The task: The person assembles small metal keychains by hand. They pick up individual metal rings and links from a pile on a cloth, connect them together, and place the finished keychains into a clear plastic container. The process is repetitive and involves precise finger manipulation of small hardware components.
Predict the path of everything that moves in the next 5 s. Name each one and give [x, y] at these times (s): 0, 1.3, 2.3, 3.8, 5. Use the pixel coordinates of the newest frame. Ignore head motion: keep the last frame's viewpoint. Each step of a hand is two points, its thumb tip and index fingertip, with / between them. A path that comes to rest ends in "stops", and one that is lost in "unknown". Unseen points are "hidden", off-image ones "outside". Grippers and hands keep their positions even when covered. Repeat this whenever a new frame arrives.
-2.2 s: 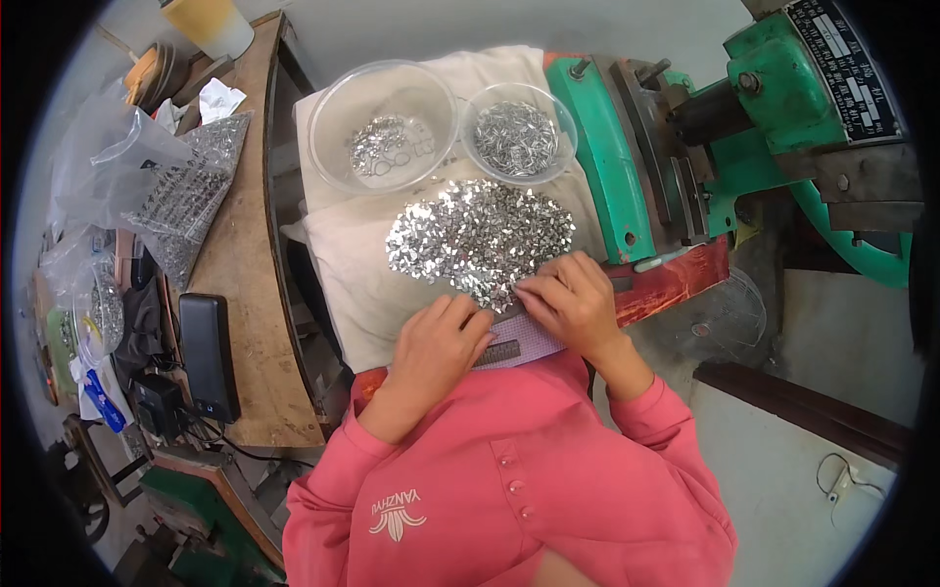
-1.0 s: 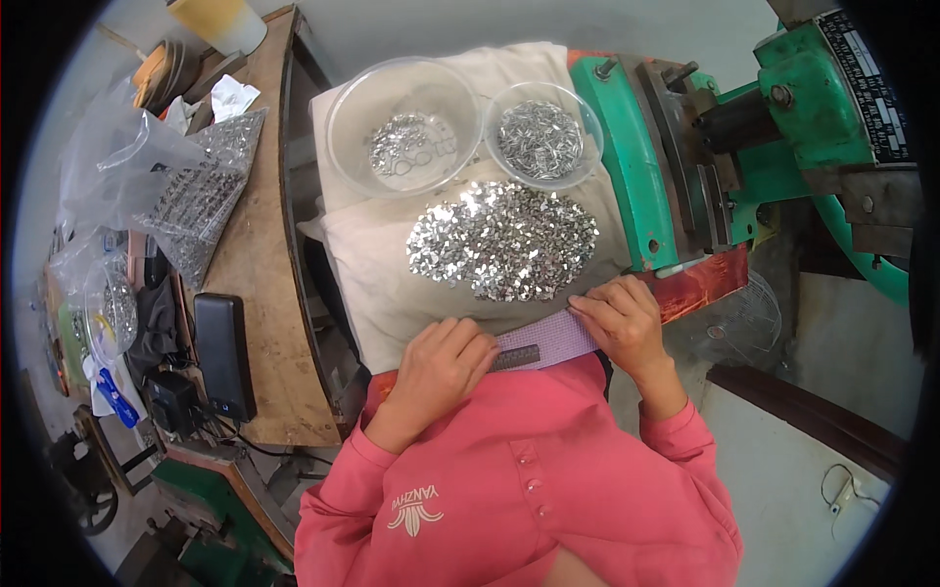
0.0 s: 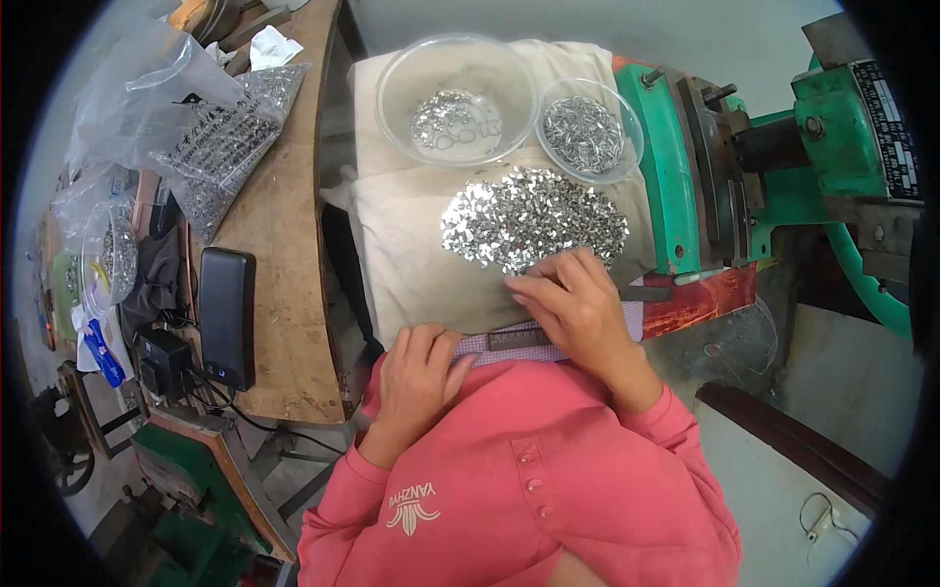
left hand: [469, 358]/[454, 338] [459, 309]/[464, 297] [469, 331]/[465, 323] [509, 358]/[499, 332] [501, 359]/[495, 334]
right hand: [525, 300]/[517, 283] [501, 282]/[498, 274] [515, 287]/[515, 279] [514, 295]/[511, 284] [520, 322]/[526, 314]

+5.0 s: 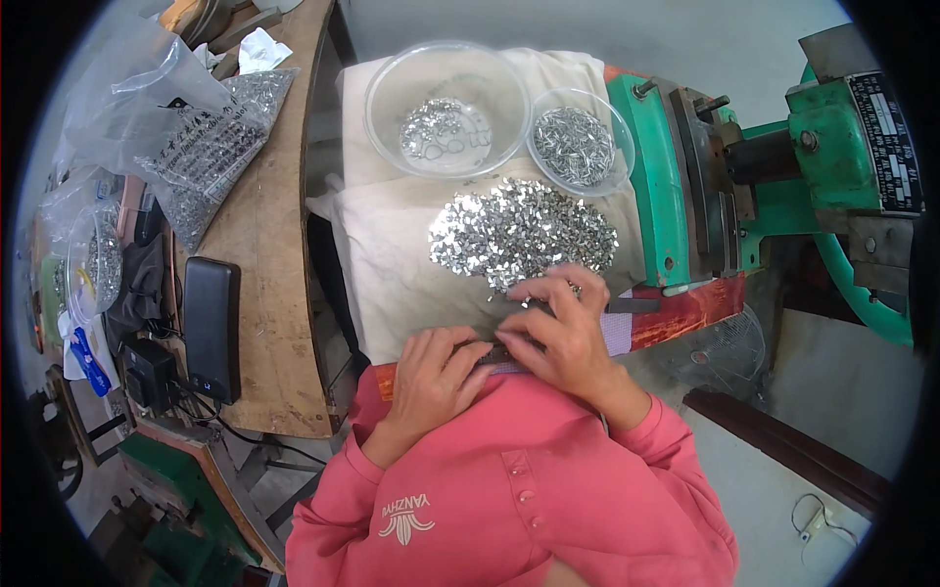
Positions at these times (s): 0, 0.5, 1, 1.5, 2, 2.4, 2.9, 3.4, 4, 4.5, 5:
left hand: [488, 371]/[481, 347] [477, 371]/[472, 348] [483, 364]/[481, 356] [482, 369]/[477, 347] [489, 370]/[481, 354] [483, 361]/[480, 356] [443, 322]/[438, 317] [454, 323]/[451, 314] [484, 364]/[481, 357] [489, 368]/[482, 351] [499, 363]/[496, 352]
right hand: [506, 335]/[513, 327] [503, 309]/[502, 301] [509, 329]/[513, 328] [512, 311]/[506, 305] [512, 319]/[512, 314] [518, 354]/[516, 347] [504, 302]/[505, 297] [524, 315]/[524, 306] [515, 342]/[519, 337] [498, 302]/[499, 294] [520, 331]/[527, 327]

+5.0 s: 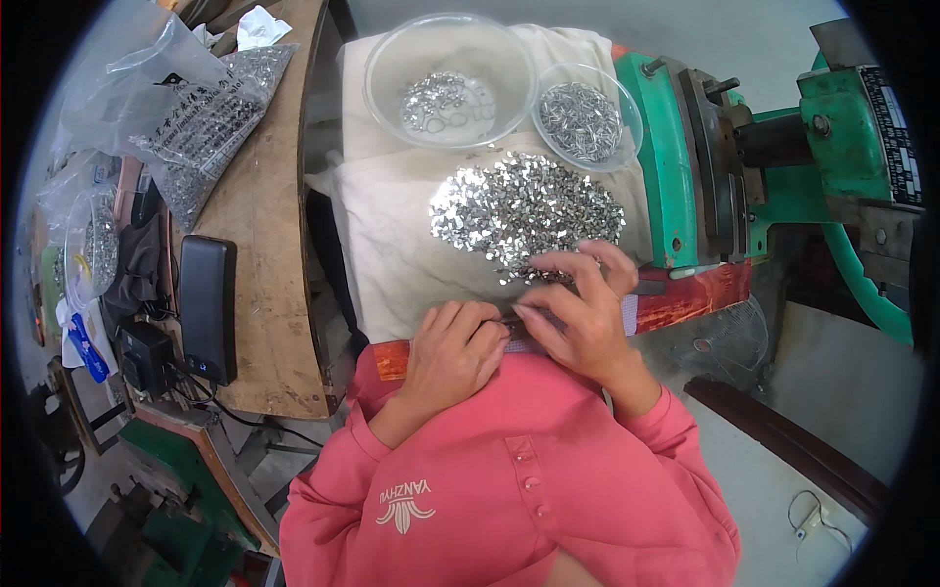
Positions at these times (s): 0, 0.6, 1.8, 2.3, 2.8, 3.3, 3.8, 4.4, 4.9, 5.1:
slotted dark metal jig strip: [511, 329] [507, 332] [501, 332] [500, 337] [501, 336] [505, 336] [505, 336] [482, 344] [488, 343] [503, 336]
left hand: [501, 343]/[498, 331] [493, 344]/[488, 329] [495, 345]/[487, 331] [500, 347]/[495, 324] [487, 353]/[481, 332] [492, 349]/[491, 337] [489, 349]/[488, 332] [482, 357]/[475, 333] [487, 350]/[482, 331] [490, 347]/[486, 334]
right hand: [523, 309]/[531, 305] [523, 340]/[525, 331] [514, 289]/[514, 281] [520, 339]/[518, 330] [534, 335]/[534, 327] [526, 341]/[528, 334] [542, 317]/[540, 307] [507, 344]/[510, 341] [514, 342]/[515, 335] [547, 324]/[546, 315]

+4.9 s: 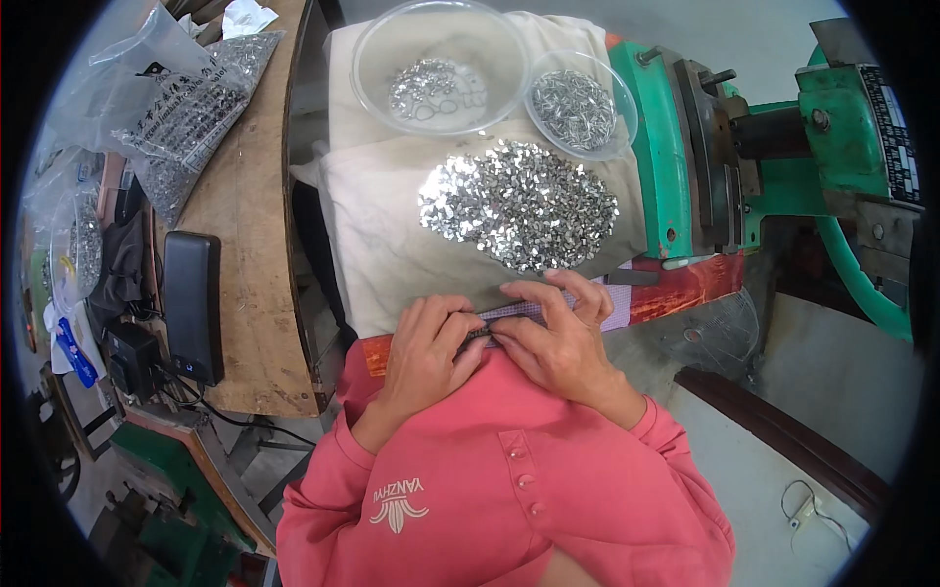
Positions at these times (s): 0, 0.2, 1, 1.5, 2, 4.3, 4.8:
left hand: [478, 343]/[473, 324] [481, 340]/[477, 326] [487, 346]/[477, 325] [486, 343]/[473, 325] [486, 348]/[471, 328] [394, 314]/[397, 296] [412, 329]/[412, 316]
right hand: [506, 334]/[507, 327] [539, 316]/[538, 306] [516, 281]/[514, 271] [537, 288]/[534, 281] [509, 286]/[508, 280] [499, 276]/[488, 272] [487, 269]/[483, 261]

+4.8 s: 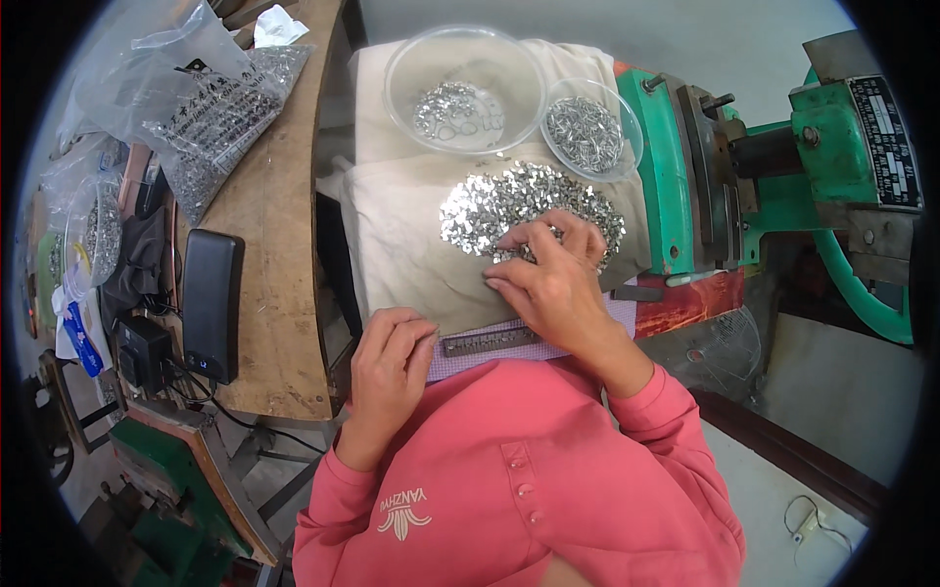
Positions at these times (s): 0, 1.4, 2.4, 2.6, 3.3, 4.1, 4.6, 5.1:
slotted dark metal jig strip: [488, 342] [519, 334] [504, 338] [487, 342] [511, 319] [512, 320] [491, 323] [494, 320]
left hand: [427, 338]/[428, 325] [510, 347]/[508, 340] [477, 354]/[474, 336] [443, 362]/[441, 341] [471, 341]/[473, 316] [477, 339]/[474, 317] [452, 342]/[446, 315] [530, 406]/[555, 378]
right hand: [501, 283]/[498, 275] [534, 346]/[534, 339] [533, 351]/[533, 333] [533, 350]/[535, 329] [528, 337]/[528, 323] [548, 264]/[549, 253] [603, 152]/[604, 148] [574, 155]/[569, 141]

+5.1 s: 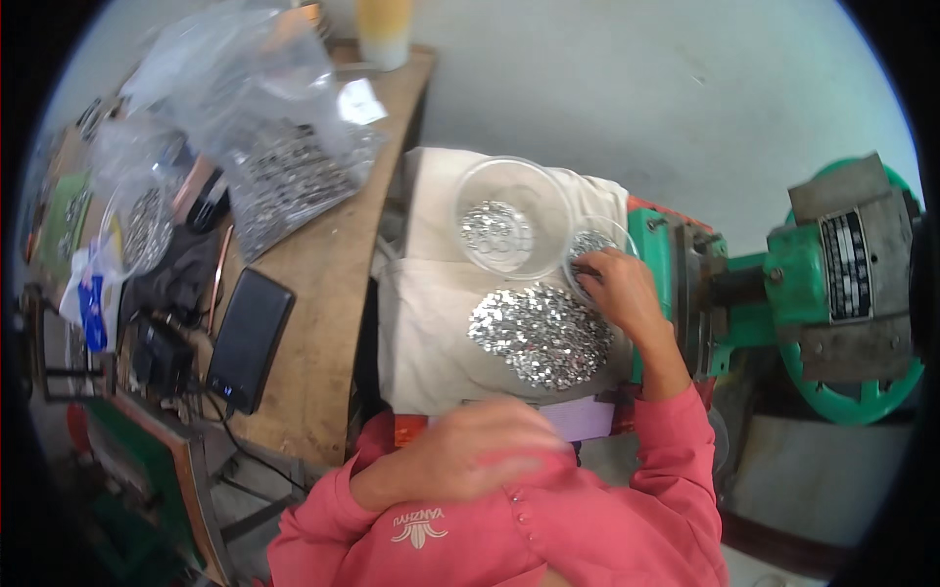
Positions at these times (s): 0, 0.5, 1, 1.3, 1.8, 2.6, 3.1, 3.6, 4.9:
small thin metal pin: hidden hidden hidden [577, 270] [610, 262] [622, 258] [629, 256] [613, 257] [481, 377]
left hand: [531, 473]/[554, 453] outside outside outside [606, 282]/[606, 266] [616, 259]/[612, 251] [622, 259]/[619, 254] [605, 259]/[601, 252] [457, 415]/[454, 405]
right hand: [584, 278]/[582, 265] [584, 275]/[578, 266] [586, 279]/[578, 268] [583, 278]/[579, 268] [609, 263]/[603, 260] [626, 255]/[610, 250] [635, 253]/[619, 253] [618, 255]/[607, 257] [489, 380]/[497, 378]

